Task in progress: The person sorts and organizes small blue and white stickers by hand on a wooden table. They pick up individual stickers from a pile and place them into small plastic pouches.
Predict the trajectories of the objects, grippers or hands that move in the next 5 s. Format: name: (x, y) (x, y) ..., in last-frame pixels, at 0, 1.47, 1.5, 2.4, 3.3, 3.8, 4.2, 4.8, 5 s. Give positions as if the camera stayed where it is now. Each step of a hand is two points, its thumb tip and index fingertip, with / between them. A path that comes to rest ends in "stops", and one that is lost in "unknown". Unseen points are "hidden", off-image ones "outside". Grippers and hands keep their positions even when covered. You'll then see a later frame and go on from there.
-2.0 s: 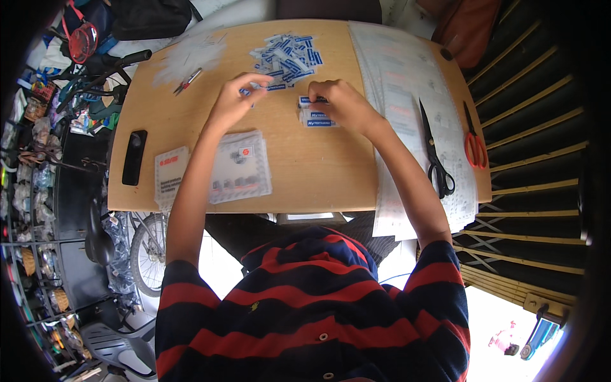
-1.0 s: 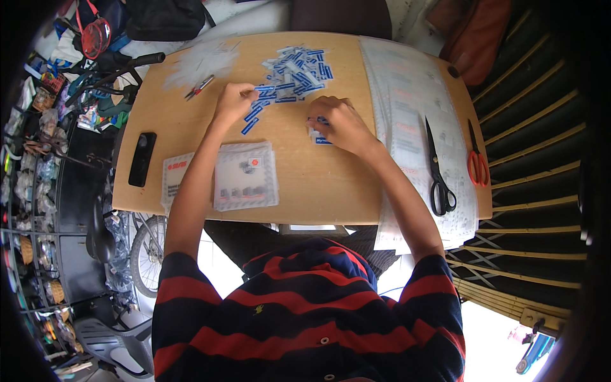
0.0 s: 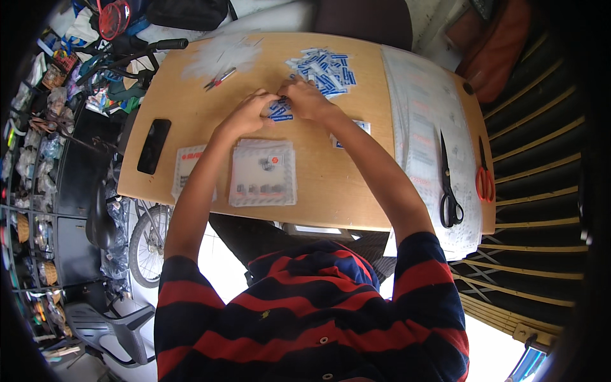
bunch of blue and white stickers: (280, 105) (281, 99) (281, 99) (274, 79) (305, 92) (322, 104) (330, 131) (325, 137) (325, 139)
left hand: (271, 124)/(279, 96) (281, 119)/(276, 107) (280, 118)/(275, 107) (275, 86)/(276, 82) (295, 84)/(302, 90) (320, 115)/(319, 107) (338, 149)/(329, 118) (322, 166)/(326, 154) (322, 168)/(324, 157)
right hand: (288, 104)/(278, 98) (293, 102)/(281, 90) (295, 100)/(283, 88) (299, 91)/(297, 93) (315, 89)/(318, 92) (339, 86)/(315, 92) (349, 105)/(326, 102) (350, 109)/(320, 111) (349, 111)/(321, 114)

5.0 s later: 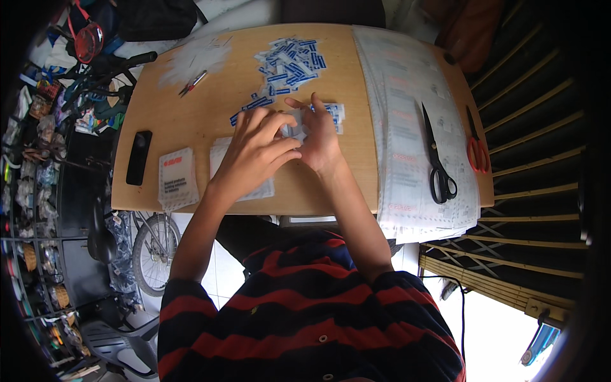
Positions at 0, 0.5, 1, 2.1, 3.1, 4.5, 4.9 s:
bunch of blue and white stickers: (295, 126) (293, 127) (307, 134) (298, 138) (316, 138) hidden hidden
left hand: (294, 156)/(293, 145) (289, 149)/(283, 138) (301, 160)/(301, 141) (299, 149)/(294, 134) (316, 143)/(311, 132) (239, 119)/(243, 105) (247, 115)/(249, 104)
right hand: (319, 94)/(290, 102) (306, 101)/(293, 105) (314, 111)/(303, 113) (325, 106)/(299, 108) (312, 133)/(317, 135) (305, 113)/(300, 106) (265, 111)/(257, 108)

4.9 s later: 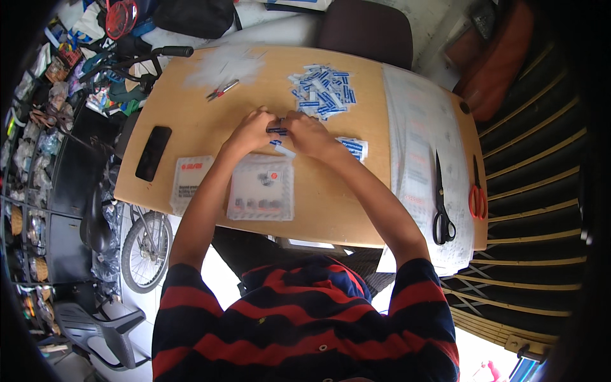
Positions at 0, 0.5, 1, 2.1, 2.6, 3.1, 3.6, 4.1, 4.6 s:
bunch of blue and white stickers: (278, 128) (281, 129) (281, 128) hidden (353, 196) (348, 196) hidden hidden hidden
left hand: (273, 134)/(276, 123) (272, 133)/(270, 126) (269, 131)/(269, 123) (339, 173)/(343, 159) (340, 238)/(350, 221) (335, 220)/(342, 204) (282, 144)/(284, 124) (268, 138)/(277, 122) (269, 141)/(276, 129)
right hand: (291, 133)/(283, 129) (294, 120)/(286, 119) (301, 100)/(300, 98) (357, 143)/(357, 135) (370, 170)/(351, 169) (364, 169)/(344, 169) (339, 151)/(331, 134) (342, 149)/(329, 137) (362, 143)/(359, 132)

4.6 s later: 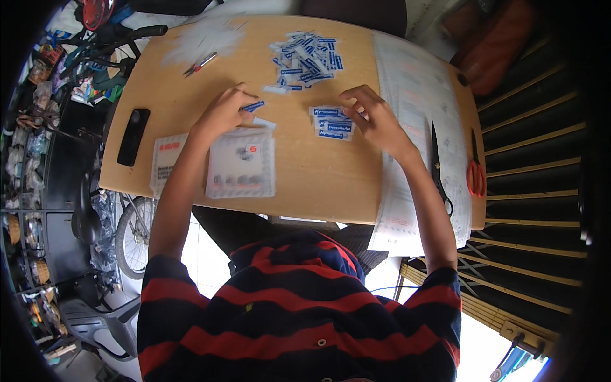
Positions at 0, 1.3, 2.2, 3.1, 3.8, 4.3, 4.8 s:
blue and white sticker: (253, 106) (326, 140) hidden hidden hidden hidden hidden
left hand: (249, 113)/(256, 101) (320, 123)/(323, 117) (269, 119)/(274, 112) (290, 90)/(292, 83) (338, 137)/(331, 127) (320, 125)/(324, 121) (297, 76)/(303, 63)
right hand: (348, 111)/(344, 99) (326, 138)/(322, 145) (334, 125)/(341, 117) (374, 125)/(376, 127) (367, 123)/(368, 128) (360, 125)/(363, 127) (342, 91)/(347, 93)

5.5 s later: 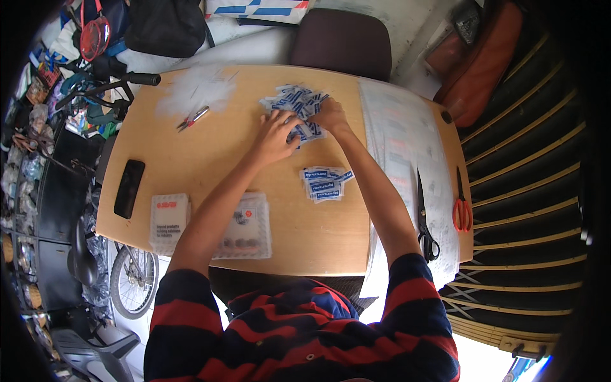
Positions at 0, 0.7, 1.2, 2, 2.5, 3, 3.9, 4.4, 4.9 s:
bunch of blue and white stickers: hidden (345, 129) (326, 209) (320, 229) (326, 225) (340, 233) hidden hidden hidden
left hand: (294, 136)/(300, 123) (297, 126)/(295, 116) (324, 227)/(319, 219) (316, 235)/(326, 231) (330, 240)/(327, 229) (328, 262)/(339, 239) (299, 210)/(298, 195) (291, 192)/(289, 180) (290, 130)/(302, 113)
right hand: (308, 121)/(319, 110) (341, 123)/(343, 115) (321, 211)/(325, 198) (328, 251)/(327, 229) (351, 235)/(359, 218) (359, 208)/(342, 204) (316, 181)/(309, 159) (321, 187)/(319, 167) (311, 112)/(324, 101)

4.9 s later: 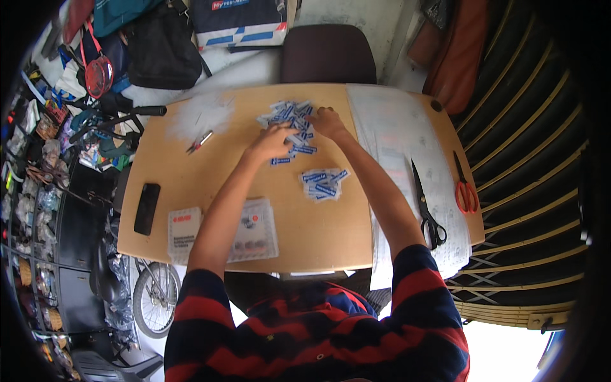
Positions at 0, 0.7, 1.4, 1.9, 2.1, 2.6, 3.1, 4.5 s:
bunch of blue and white stickers: hidden hidden (305, 178) (306, 194) (307, 194) (318, 218) (317, 220) (307, 230)
left hand: (287, 144)/(295, 127) (280, 148)/(284, 140) (304, 173)/(307, 176) (311, 190)/(312, 191) (310, 195)/(311, 193) (316, 211)/(319, 209) (311, 206)/(322, 217) (292, 219)/(308, 218)
right hand: (303, 125)/(315, 113) (299, 131)/(305, 116) (305, 179)/(306, 168) (320, 195)/(314, 188) (327, 190)/(322, 187) (334, 206)/(335, 203) (336, 232)/(331, 223) (306, 232)/(313, 231)

